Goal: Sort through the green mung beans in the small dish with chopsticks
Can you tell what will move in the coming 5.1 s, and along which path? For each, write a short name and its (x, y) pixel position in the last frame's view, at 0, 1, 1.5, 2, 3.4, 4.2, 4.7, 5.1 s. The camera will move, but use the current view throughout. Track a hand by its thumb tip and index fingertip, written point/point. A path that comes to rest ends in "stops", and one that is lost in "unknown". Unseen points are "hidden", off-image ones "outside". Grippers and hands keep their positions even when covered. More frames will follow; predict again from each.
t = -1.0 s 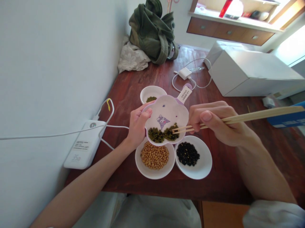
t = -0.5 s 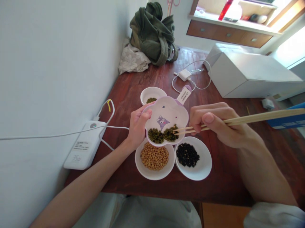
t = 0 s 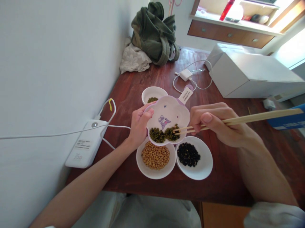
pair of wooden chopsticks: (231, 121) (240, 135) (233, 122) (236, 124) (235, 124) (237, 125) (237, 127) (233, 127)
right hand: (203, 119)/(202, 135) (231, 131)/(211, 148) (203, 117)/(202, 132) (203, 118)/(204, 135) (205, 121)/(204, 136) (207, 122)/(207, 136) (209, 125)/(206, 138) (204, 123)/(204, 137)

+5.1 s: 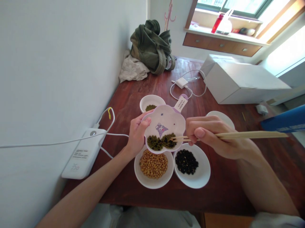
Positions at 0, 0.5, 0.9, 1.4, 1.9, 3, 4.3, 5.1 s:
pair of wooden chopsticks: (224, 136) (227, 136) (223, 135) (228, 137) (238, 138) (234, 130) (221, 132) (219, 132)
right hand: (197, 133)/(199, 145) (198, 133)/(199, 146) (197, 133)/(198, 145) (200, 134)/(199, 147) (212, 133)/(207, 146) (215, 124)/(210, 146) (196, 126)/(197, 144) (196, 126)/(197, 144)

